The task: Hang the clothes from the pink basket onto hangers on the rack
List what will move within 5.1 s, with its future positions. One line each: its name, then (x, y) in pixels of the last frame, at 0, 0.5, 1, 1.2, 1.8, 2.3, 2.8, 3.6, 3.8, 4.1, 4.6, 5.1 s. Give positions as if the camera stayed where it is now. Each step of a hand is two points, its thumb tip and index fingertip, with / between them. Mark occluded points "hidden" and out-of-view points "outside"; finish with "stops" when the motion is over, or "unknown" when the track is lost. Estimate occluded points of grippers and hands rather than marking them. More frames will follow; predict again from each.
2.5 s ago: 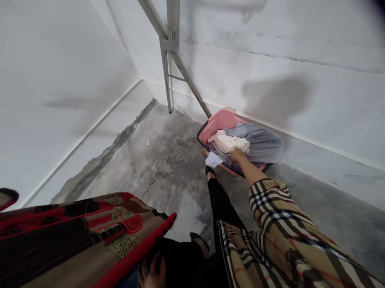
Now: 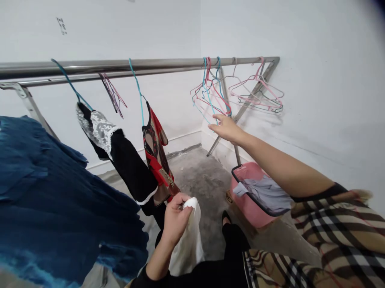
white knit top: (188, 242) (202, 235) (186, 222) (194, 217) (201, 211) (201, 216) (209, 231) (210, 225) (207, 221) (207, 222) (219, 209) (217, 215)
light blue hanger: (206, 98) (195, 97) (222, 166) (220, 206) (254, 210) (237, 214) (225, 209) (230, 192) (227, 192) (218, 191) (220, 198) (215, 192)
left hand: (191, 206)/(192, 206) (190, 204)/(191, 205) (187, 190)/(185, 192) (192, 185)/(190, 189) (192, 181)/(190, 184) (198, 185)/(199, 187) (215, 204)/(216, 198) (210, 196)/(211, 192) (203, 195)/(204, 190) (191, 195)/(191, 191) (191, 203)/(193, 199) (192, 198)/(192, 194)
right hand: (207, 127)/(209, 118) (206, 102)/(206, 107) (240, 204)/(236, 205) (234, 220)/(232, 221) (265, 214)/(257, 216) (248, 221)/(238, 216) (232, 207)/(224, 208) (209, 218)/(208, 216) (213, 232)/(217, 234) (236, 223)/(236, 223) (251, 205)/(250, 205) (251, 200)/(248, 203)

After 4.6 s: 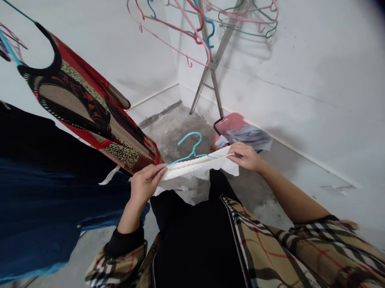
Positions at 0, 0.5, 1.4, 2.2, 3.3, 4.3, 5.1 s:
white knit top: (196, 169) (194, 175) (210, 172) (182, 159) (206, 198) (208, 200) (197, 199)
light blue hanger: (196, 159) (190, 154) (200, 154) (187, 155) (220, 188) (229, 188) (259, 168)
left hand: (165, 170)/(167, 166) (165, 166)/(166, 160) (171, 168)/(174, 168) (199, 171)/(203, 166) (189, 186)/(185, 176) (179, 183)/(182, 177) (192, 184)/(191, 181)
right hand: (227, 158)/(227, 158) (227, 154)/(225, 157) (242, 151)/(238, 153) (195, 184)/(195, 176) (229, 185)/(222, 185) (247, 186)/(246, 195) (296, 162)/(282, 164)

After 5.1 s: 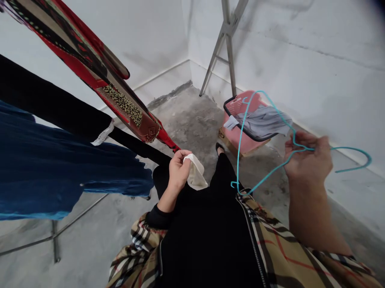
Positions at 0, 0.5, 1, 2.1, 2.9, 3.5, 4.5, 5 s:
white knit top: (196, 173) (196, 171) (192, 168) (202, 168) (204, 172) (201, 177) (208, 163) (211, 161)
light blue hanger: (271, 146) (264, 170) hidden (214, 171) (208, 161) (206, 161) (199, 157) (195, 150)
left hand: (192, 157)/(191, 154) (191, 157)/(191, 154) (187, 153)/(187, 153) (201, 173)/(203, 169) (199, 170)/(200, 165) (194, 168)/(195, 162) (184, 164)/(187, 160) (182, 159)/(185, 155)
right hand: (323, 138)/(302, 139) (275, 153)/(271, 163) unknown

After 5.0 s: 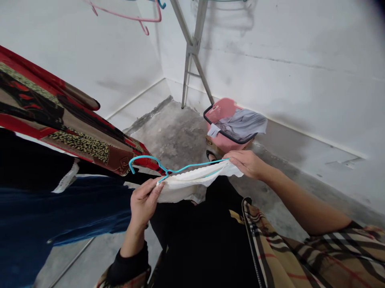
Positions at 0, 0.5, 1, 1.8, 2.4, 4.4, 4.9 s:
white knit top: (192, 181) (198, 180) (204, 173) (226, 181) (147, 117) (89, 103) (89, 103)
light blue hanger: (174, 173) (189, 161) (209, 150) (205, 154) hidden hidden hidden
light grey-blue garment: (242, 125) (242, 125) (242, 125) (242, 125) (242, 125) (238, 117) (237, 101)
left hand: (162, 184)/(165, 179) (161, 181)/(161, 173) (153, 182)/(155, 180) (158, 172)/(164, 166) (161, 196)/(157, 189) unknown
right hand: (230, 160)/(222, 161) (232, 155)/(223, 156) (249, 147)/(241, 147) (265, 166)/(253, 158) (147, 6)/(154, 33) (228, 121)/(228, 124) (256, 91)/(254, 91)

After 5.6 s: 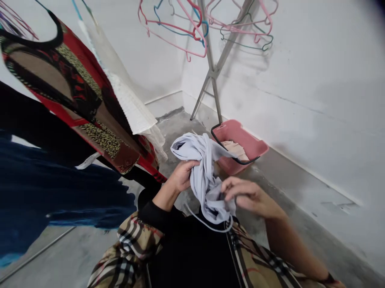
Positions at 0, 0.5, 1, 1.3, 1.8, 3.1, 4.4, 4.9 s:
light grey-blue garment: (203, 172) (204, 175) (219, 169) (219, 172) (203, 182) (194, 191) (184, 180) (188, 182)
light pink hanger: (173, 28) (173, 28) (173, 28) (173, 28) (173, 28) outside hidden (230, 187)
left hand: (202, 164)/(206, 158) (190, 175)/(195, 170) (202, 183)/(196, 172) (206, 200)/(200, 188) (180, 170)/(182, 164) (185, 184)/(186, 176) (170, 164)/(174, 163) (186, 172)/(185, 169)
right hand: (234, 200)/(226, 203) (224, 160)/(220, 157) unknown

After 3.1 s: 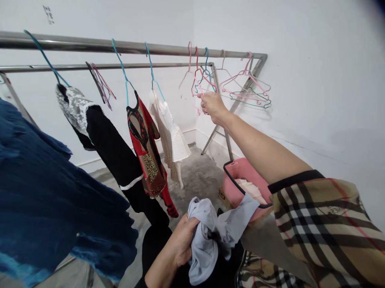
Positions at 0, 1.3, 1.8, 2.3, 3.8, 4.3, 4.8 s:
light grey-blue garment: (211, 232) (206, 211) (211, 212) (218, 217) (209, 223) (214, 220) (210, 220)
light pink hanger: (192, 82) hidden (252, 228) (239, 230) (210, 207) (210, 202) (203, 207)
left hand: (210, 214)/(209, 208) (193, 194)/(195, 194) (208, 204)/(206, 201) (230, 236)/(230, 224) (184, 215)/(189, 208) (179, 218)/(183, 213) (172, 220)/(177, 217)

